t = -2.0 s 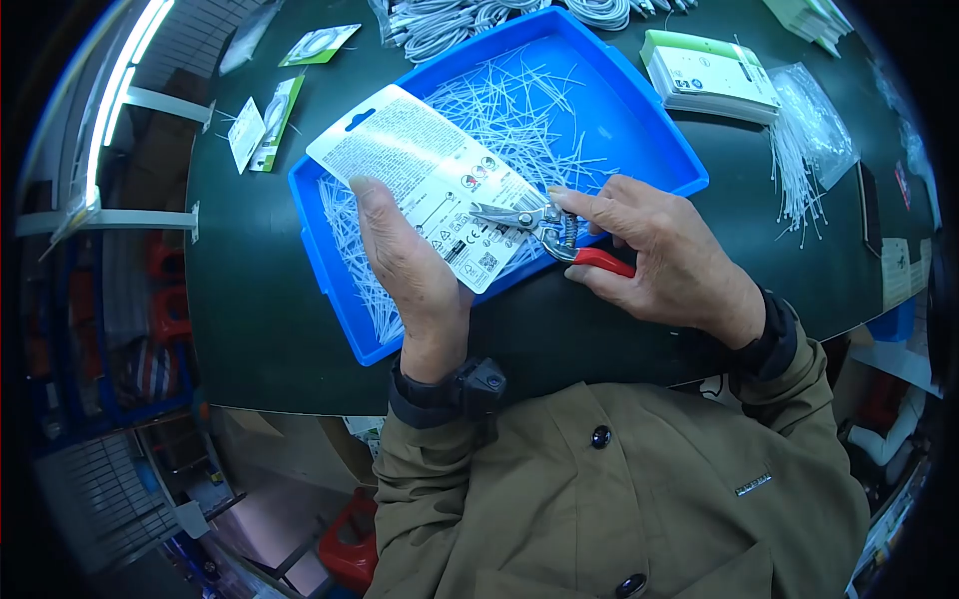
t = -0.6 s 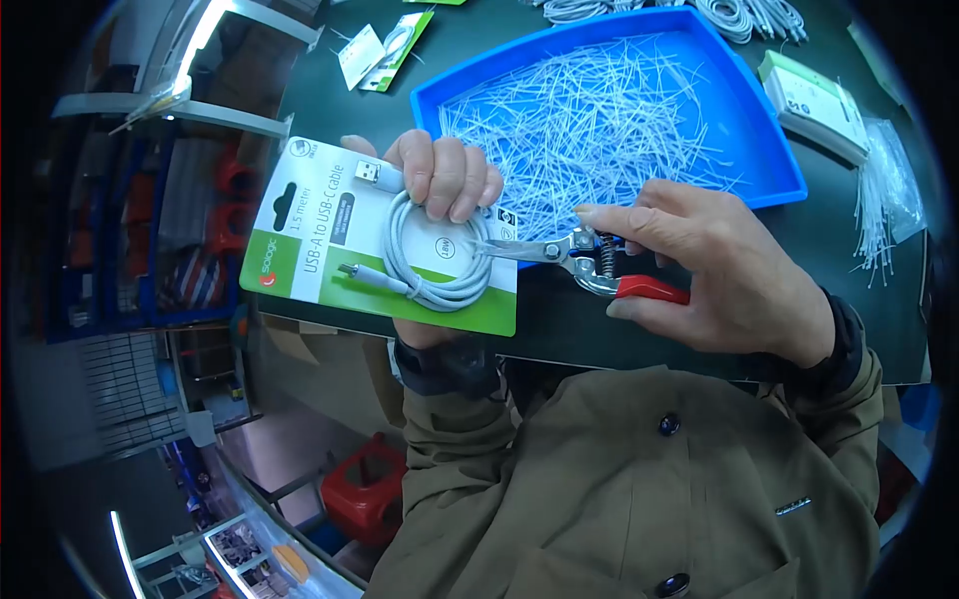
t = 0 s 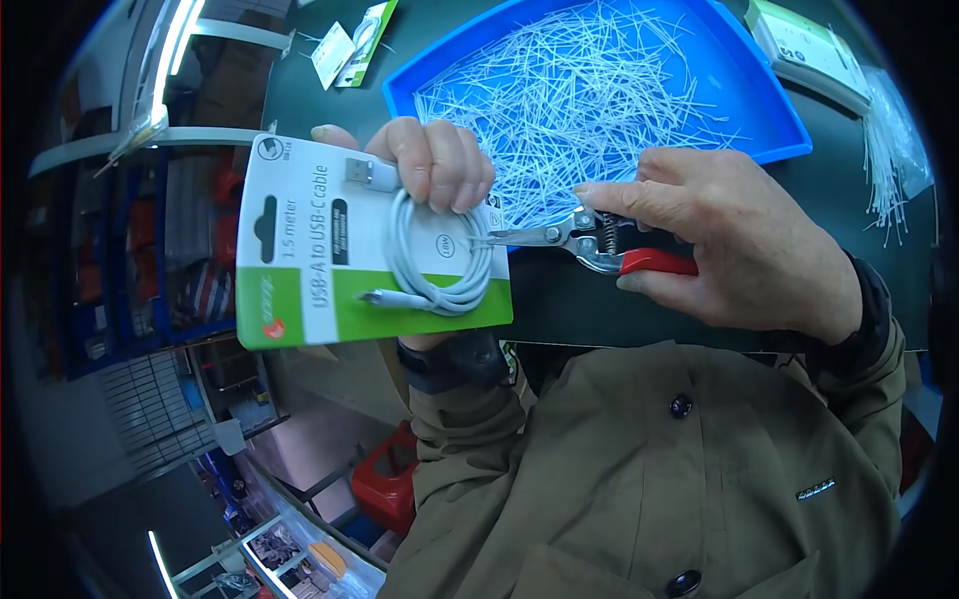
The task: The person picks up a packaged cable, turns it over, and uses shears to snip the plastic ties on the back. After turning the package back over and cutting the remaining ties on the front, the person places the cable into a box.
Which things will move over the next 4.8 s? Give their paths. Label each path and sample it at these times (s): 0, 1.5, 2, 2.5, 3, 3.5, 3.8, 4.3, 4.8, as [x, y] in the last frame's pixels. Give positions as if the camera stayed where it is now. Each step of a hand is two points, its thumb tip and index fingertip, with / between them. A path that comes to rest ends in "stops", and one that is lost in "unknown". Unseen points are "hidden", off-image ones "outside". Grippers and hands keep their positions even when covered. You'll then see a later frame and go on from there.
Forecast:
red-handled metal shears: [587, 238] [665, 106] [673, 53] [660, 61] [670, 59] [670, 54] [656, 68] [628, 142] [642, 164]
green-and-white carded USB cable: [375, 243] [494, 191] [353, 359] hidden hidden hidden hidden hidden hidden
green-and-white carded USB cable: [331, 54] [331, 54] [331, 54] [331, 54] [331, 54] [324, 64] [294, 106] [468, 173] [536, 165]
left hand: [315, 133]/[414, 198] [473, 89]/[507, 136] [296, 296]/[346, 331] [281, 341]/[299, 337] [317, 67]/[306, 92] [311, 67]/[318, 67] [255, 112]/[276, 96] [382, 156]/[410, 117] [451, 143]/[464, 105]
right hand: [651, 271]/[594, 198] [619, 194]/[636, 128] [664, 118]/[666, 73] [667, 114]/[662, 45] [681, 112]/[664, 39] [682, 101]/[662, 27] [661, 126]/[635, 40] [668, 224]/[630, 96] [671, 220]/[650, 122]

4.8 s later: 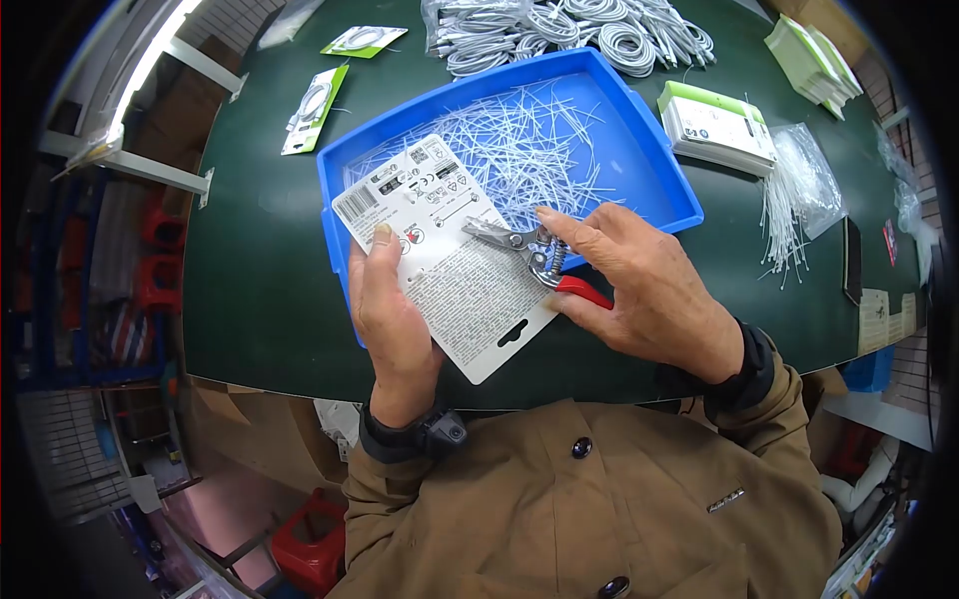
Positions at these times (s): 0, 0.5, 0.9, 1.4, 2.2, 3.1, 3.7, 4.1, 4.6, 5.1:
red-handled metal shears: [538, 253] [560, 245] [539, 272] [533, 271] [560, 216] [586, 191] [472, 286] [476, 295] [500, 293] [529, 197]
green-and-white carded USB cable: [448, 255] [479, 237] [485, 237] [484, 235] [519, 248] [470, 231] [370, 323] [382, 316] [396, 321] [490, 307]
left hand: [379, 231]/[392, 194] [421, 208]/[442, 179] [428, 203]/[456, 177] [436, 210]/[450, 180] [475, 209]/[490, 178] [404, 225]/[419, 198] [354, 243]/[386, 270] [359, 242]/[399, 266] [384, 254]/[416, 267] [491, 225]/[516, 223]
right hand: [561, 299]/[548, 217] [575, 288]/[571, 215] [559, 313]/[548, 247] [551, 311]/[542, 245] [574, 261]/[567, 186] [588, 243]/[591, 157] [520, 331]/[493, 251] [527, 340]/[494, 260] [551, 326]/[514, 257] [524, 258]/[527, 181]

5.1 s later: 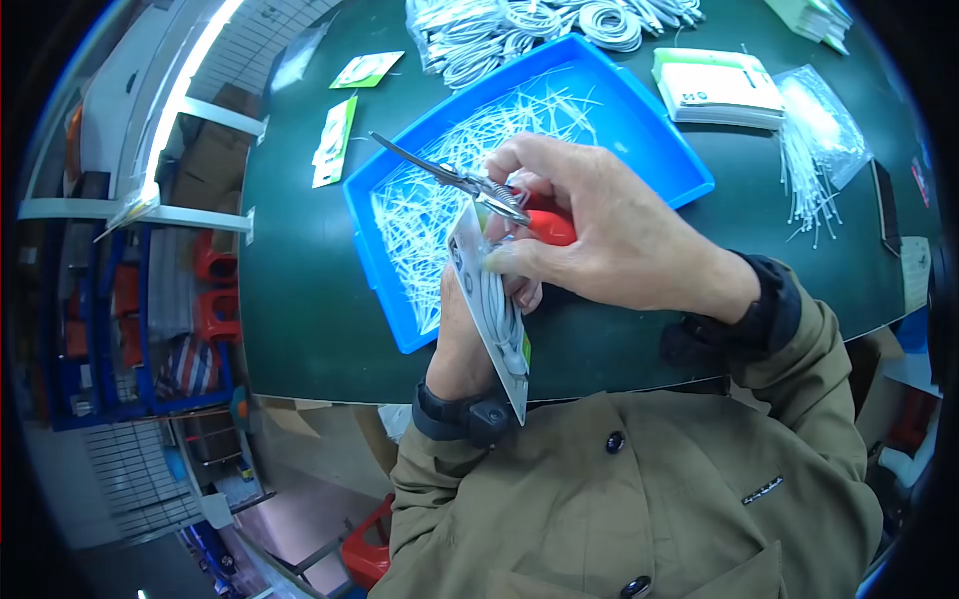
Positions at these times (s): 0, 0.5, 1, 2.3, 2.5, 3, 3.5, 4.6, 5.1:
red-handled metal shears: [498, 199] [571, 89] [548, 115] [573, 116] [577, 117] [513, 254] [553, 211] [569, 224] [573, 222]
green-and-white carded USB cable: [489, 304] [465, 317] [357, 431] hidden hidden hidden hidden hidden hidden
green-and-white carded USB cable: [334, 141] [334, 141] [334, 141] [261, 337] [253, 378] [364, 333] [491, 250] [482, 234] [487, 229]
left hand: [484, 229]/[510, 223] [459, 258]/[501, 245] [285, 445]/[307, 416] unknown
right hand: [502, 255]/[494, 185] [524, 164]/[521, 147] [532, 160]/[543, 131] unknown

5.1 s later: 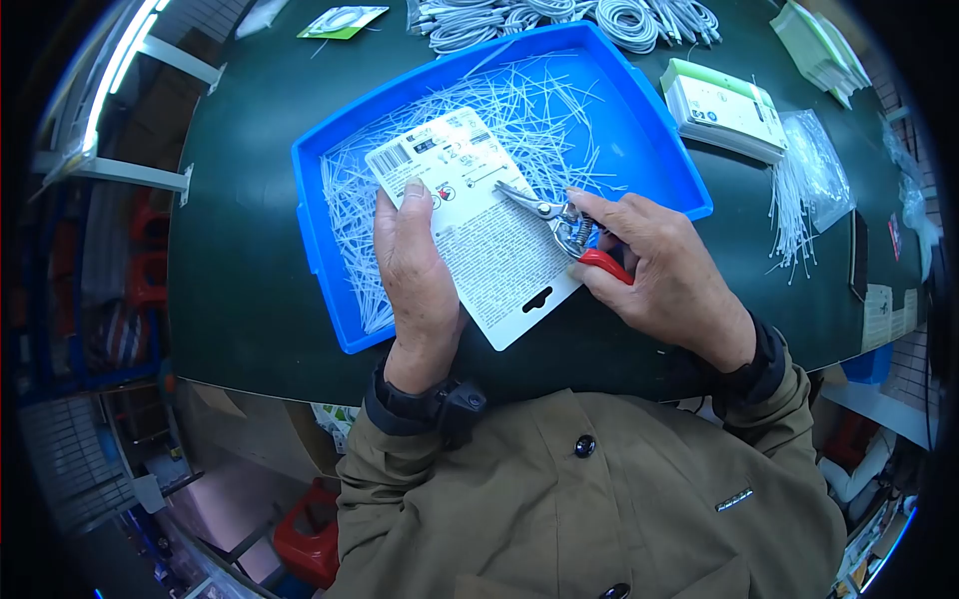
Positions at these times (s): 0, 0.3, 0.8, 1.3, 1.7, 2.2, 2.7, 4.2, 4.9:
red-handled metal shears: [569, 228] [535, 263] [538, 260] [539, 257] [595, 157] [475, 246] [456, 298] [535, 207] [639, 98]
green-and-white carded USB cable: [475, 225] [472, 223] [479, 223] [483, 216] [430, 184] [295, 293] [323, 310] [491, 316] [381, 339]
left hand: [410, 183]/[430, 153] [413, 186]/[431, 155] [421, 190]/[435, 156] [433, 181]/[440, 149] [403, 202]/[385, 159] [275, 212]/[299, 244] [328, 219]/[358, 235] [534, 248]/[524, 223] [352, 282]/[414, 262]
right hand: [591, 272]/[571, 195] [561, 311]/[543, 232] [560, 305]/[546, 230] [559, 304]/[544, 229] [598, 234]/[590, 114] [519, 297]/[489, 210] [518, 351]/[467, 254] [519, 278]/[539, 169] [580, 203]/[575, 149]

